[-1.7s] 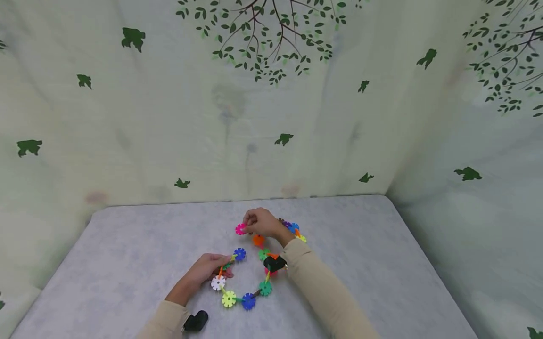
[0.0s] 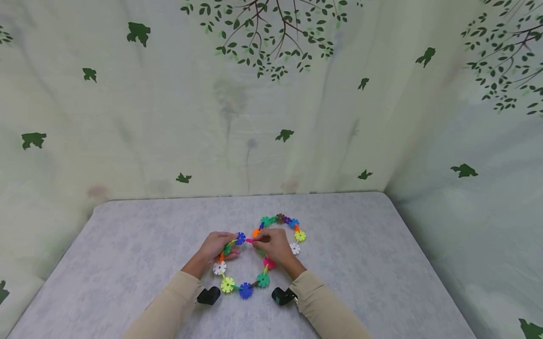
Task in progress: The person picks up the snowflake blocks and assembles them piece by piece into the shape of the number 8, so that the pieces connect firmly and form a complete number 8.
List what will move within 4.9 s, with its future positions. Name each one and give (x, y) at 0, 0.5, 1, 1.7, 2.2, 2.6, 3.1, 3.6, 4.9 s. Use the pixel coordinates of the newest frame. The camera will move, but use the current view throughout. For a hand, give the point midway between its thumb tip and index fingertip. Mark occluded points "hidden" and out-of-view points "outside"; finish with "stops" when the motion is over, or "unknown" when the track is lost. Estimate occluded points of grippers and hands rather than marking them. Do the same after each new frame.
left hand: (230, 237) (232, 234) (232, 233) (235, 231) (234, 230) (237, 231) (240, 234) (243, 233) (244, 233)
right hand: (245, 242) (245, 240) (245, 237) (245, 237) (259, 237) (256, 245) stops

